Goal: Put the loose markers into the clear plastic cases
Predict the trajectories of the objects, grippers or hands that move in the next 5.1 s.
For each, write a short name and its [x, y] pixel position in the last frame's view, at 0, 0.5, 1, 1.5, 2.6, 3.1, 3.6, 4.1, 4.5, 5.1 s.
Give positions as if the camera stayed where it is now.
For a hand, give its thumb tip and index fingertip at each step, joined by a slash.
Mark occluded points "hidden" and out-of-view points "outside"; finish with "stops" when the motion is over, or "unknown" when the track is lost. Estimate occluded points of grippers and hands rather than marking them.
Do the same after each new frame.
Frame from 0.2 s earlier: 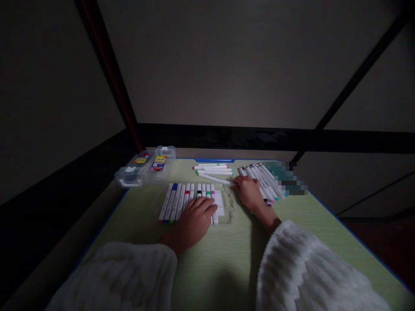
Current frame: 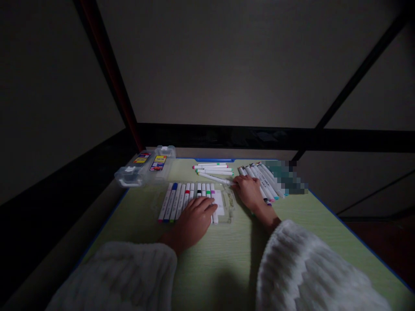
white marker with yellow end: [216, 179] [213, 178] [209, 180] [205, 182] [220, 182] [226, 192] [224, 202] [221, 204] stops
left hand: [209, 215]/[218, 209] [204, 207]/[212, 191] [195, 197]/[188, 171] [191, 192]/[183, 174] [201, 194]/[206, 190] [220, 213]/[221, 209] [225, 229]/[222, 213] [223, 229]/[223, 212] [223, 228]/[224, 211] [223, 225]/[226, 210]
right hand: [235, 185]/[234, 185] [236, 182]/[233, 182] [233, 184]/[230, 185] [229, 185]/[228, 187] [243, 177]/[235, 168] [240, 180]/[230, 169] [226, 185]/[219, 178] [222, 189]/[215, 181] stops

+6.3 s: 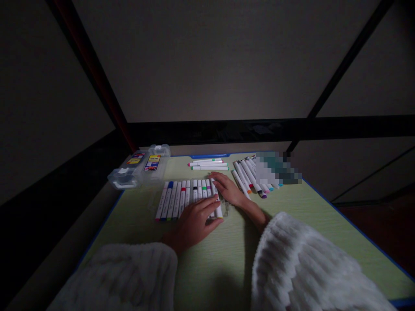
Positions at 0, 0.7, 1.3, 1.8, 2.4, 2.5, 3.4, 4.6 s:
white marker with yellow end: [216, 198] [216, 199] [218, 193] [219, 191] [223, 190] [224, 188] [229, 158] [236, 168]
left hand: [220, 220]/[222, 204] [220, 222]/[221, 204] [217, 218]/[219, 196] [216, 215]/[214, 198] [217, 213]/[217, 200] [215, 210]/[215, 200] [208, 205]/[214, 196] [208, 206]/[215, 199]
right hand: [214, 181]/[207, 178] [214, 182]/[207, 179] [220, 174]/[214, 171] [225, 171]/[220, 165] [232, 165]/[230, 163] [233, 165]/[232, 165] [241, 163]/[249, 169] [231, 171]/[238, 177]

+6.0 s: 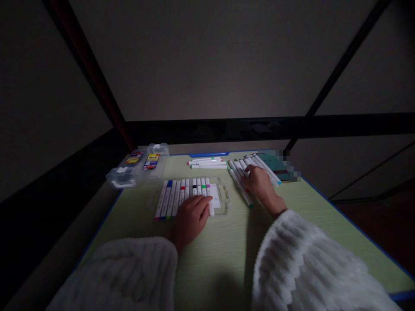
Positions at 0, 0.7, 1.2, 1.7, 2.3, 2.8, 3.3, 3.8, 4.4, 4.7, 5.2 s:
white marker with green ends: [209, 167] [209, 167] [209, 167] [206, 166] [204, 173] [204, 174] [204, 173] [206, 172] [204, 166] [224, 194] [218, 199]
left hand: [207, 205]/[213, 201] [207, 205]/[214, 201] [208, 205]/[214, 205] [208, 207]/[214, 208] [208, 207]/[214, 209] [208, 207]/[214, 208] [208, 207]/[214, 208] [208, 207]/[214, 209] [208, 207]/[214, 210] [208, 208]/[214, 210] [212, 212]/[220, 209]
right hand: [245, 177]/[245, 173] [225, 178]/[222, 171] [214, 177]/[214, 167] [212, 171]/[209, 166] [209, 174]/[206, 172] [209, 174]/[207, 172] [209, 174]/[206, 171] [212, 176]/[206, 171] [208, 171]/[201, 159] [216, 185]/[210, 184] [215, 191]/[209, 185]

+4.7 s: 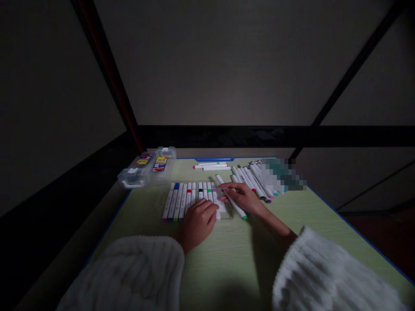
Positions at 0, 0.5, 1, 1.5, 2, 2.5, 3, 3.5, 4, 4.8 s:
white marker with green ends: [231, 198] [225, 203] [224, 205] [223, 204] [222, 202] [223, 201] [223, 201] [222, 201] [222, 200] [221, 193]
left hand: [214, 211]/[220, 214] [219, 216]/[226, 213] [227, 230]/[232, 224] [228, 229]/[232, 223] [226, 224]/[231, 220] [227, 226]/[230, 220] [227, 225]/[230, 219] [226, 226]/[230, 218] [226, 223]/[231, 217] [224, 220]/[229, 216]
right hand: [223, 189]/[216, 188] [222, 195]/[216, 189] [224, 193]/[216, 190] [239, 200]/[219, 189] [237, 201]/[219, 188] [236, 200]/[219, 188] [234, 198]/[219, 188] [235, 199]/[219, 188] [236, 201]/[221, 191] [232, 199]/[216, 192]

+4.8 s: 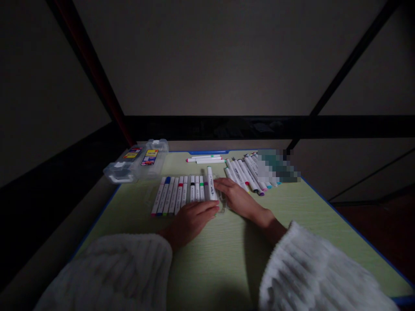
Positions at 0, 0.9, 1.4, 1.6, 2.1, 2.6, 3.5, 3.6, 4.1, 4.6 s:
white marker with green ends: [211, 187] [207, 174] [221, 170] [242, 170] [246, 172] [247, 173] [247, 173] [249, 176] stops
left hand: [214, 215]/[220, 210] [214, 214]/[220, 211] [212, 215]/[222, 214] [213, 215]/[220, 216] [213, 217]/[218, 219] [213, 217]/[219, 219] [213, 218]/[219, 220] [213, 218]/[219, 220] [211, 216]/[218, 218] [204, 188]/[210, 187]
right hand: [224, 193]/[208, 186] [206, 197]/[212, 197] [227, 185]/[230, 189] [246, 181]/[249, 186] [250, 182]/[254, 187] [247, 182]/[253, 185] [250, 181]/[257, 186] [250, 180]/[256, 185] [229, 192]/[231, 196] [225, 196]/[226, 200]

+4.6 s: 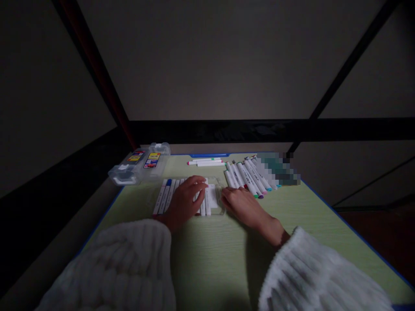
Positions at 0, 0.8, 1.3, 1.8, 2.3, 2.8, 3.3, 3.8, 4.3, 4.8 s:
white marker with mint green end: [211, 164] [211, 164] [208, 164] [206, 164] [203, 166] [206, 173] [211, 178] [205, 182] [204, 185] [203, 194]
left hand: [203, 190]/[209, 189] [204, 175]/[202, 169] [205, 176]/[202, 167] [205, 175]/[205, 174] [197, 171]/[203, 174] [196, 174]/[199, 175] [201, 181]/[200, 176] [194, 175]/[190, 176] [193, 175]/[195, 173] [200, 185]/[200, 177]
right hand: [224, 198]/[225, 202] [224, 198]/[224, 201] [222, 201]/[223, 204] [222, 201]/[223, 204] [223, 201]/[223, 204] [223, 201]/[224, 206] [228, 180]/[232, 173] [226, 187]/[226, 185] [219, 198]/[214, 190] [212, 215]/[206, 212]

